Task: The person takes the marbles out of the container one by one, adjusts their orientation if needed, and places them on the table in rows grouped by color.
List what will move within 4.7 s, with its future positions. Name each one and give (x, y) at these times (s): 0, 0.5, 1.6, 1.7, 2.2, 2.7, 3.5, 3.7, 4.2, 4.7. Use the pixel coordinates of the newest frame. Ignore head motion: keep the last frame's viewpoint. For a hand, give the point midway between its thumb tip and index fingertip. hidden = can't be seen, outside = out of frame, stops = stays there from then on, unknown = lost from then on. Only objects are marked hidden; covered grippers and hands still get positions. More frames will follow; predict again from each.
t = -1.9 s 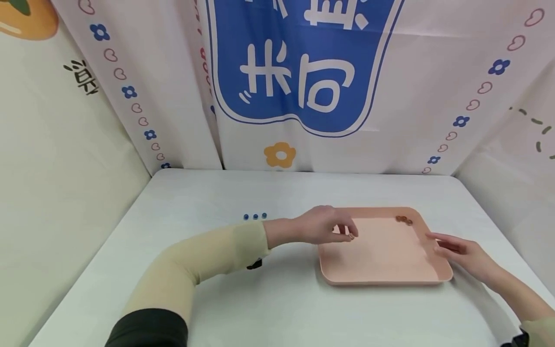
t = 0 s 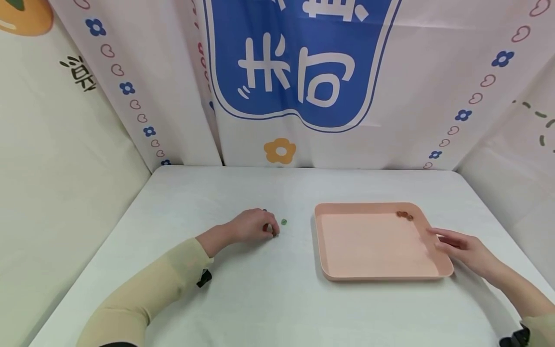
amber glass marble: (399, 214) (399, 214) (399, 214) (399, 214) (399, 214) (399, 214) (392, 221) (390, 224) (396, 224) (383, 225)
left hand: (267, 236) (268, 234) (339, 212) (347, 211) (378, 207) (391, 214) (383, 221) (380, 222) (385, 224) (374, 226)

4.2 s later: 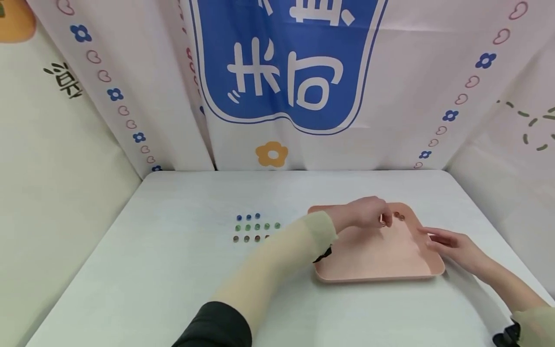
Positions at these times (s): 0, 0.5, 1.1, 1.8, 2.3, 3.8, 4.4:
amber glass marble: (388, 225) (375, 226) (345, 234) (302, 224) (282, 225) (278, 237) (278, 237)
left hand: (377, 225) (366, 227) (338, 237) (296, 226) (276, 226) (277, 223) (322, 219)

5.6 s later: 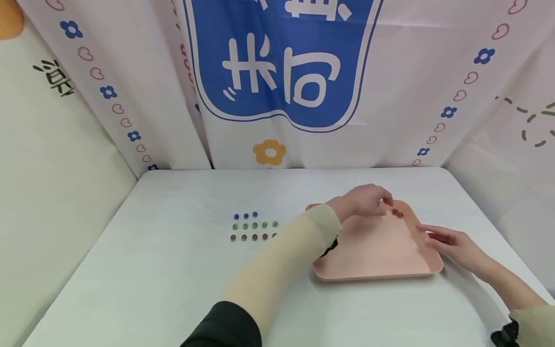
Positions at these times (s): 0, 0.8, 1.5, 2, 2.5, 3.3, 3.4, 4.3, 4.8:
amber glass marble: (395, 212) (390, 218) (387, 223) (386, 226) (388, 235) (344, 236) (338, 236) (288, 226) (285, 235)
left hand: (380, 209) (388, 222) (379, 223) (378, 226) (379, 235) (338, 239) (332, 237) (281, 228) (279, 235)

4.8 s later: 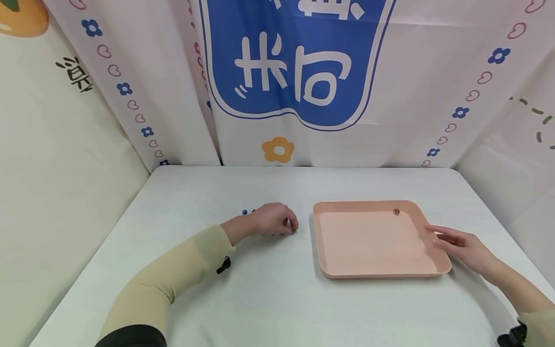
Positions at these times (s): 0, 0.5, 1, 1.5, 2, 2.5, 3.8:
left hand: (287, 232) (286, 233) (299, 211) (340, 217) (364, 205) (387, 207) (379, 221)

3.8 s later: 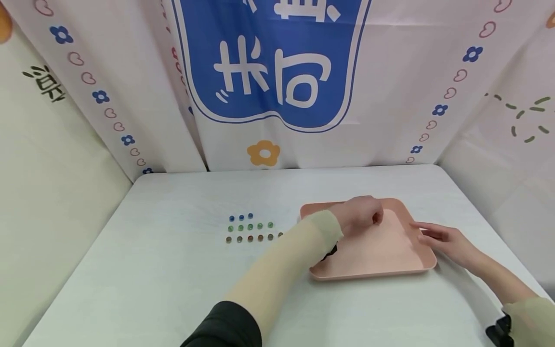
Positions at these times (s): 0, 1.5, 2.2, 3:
amber glass marble: (376, 222) (344, 225) (296, 212) (290, 232)
left hand: (366, 220) (337, 228) (290, 213) (283, 235)

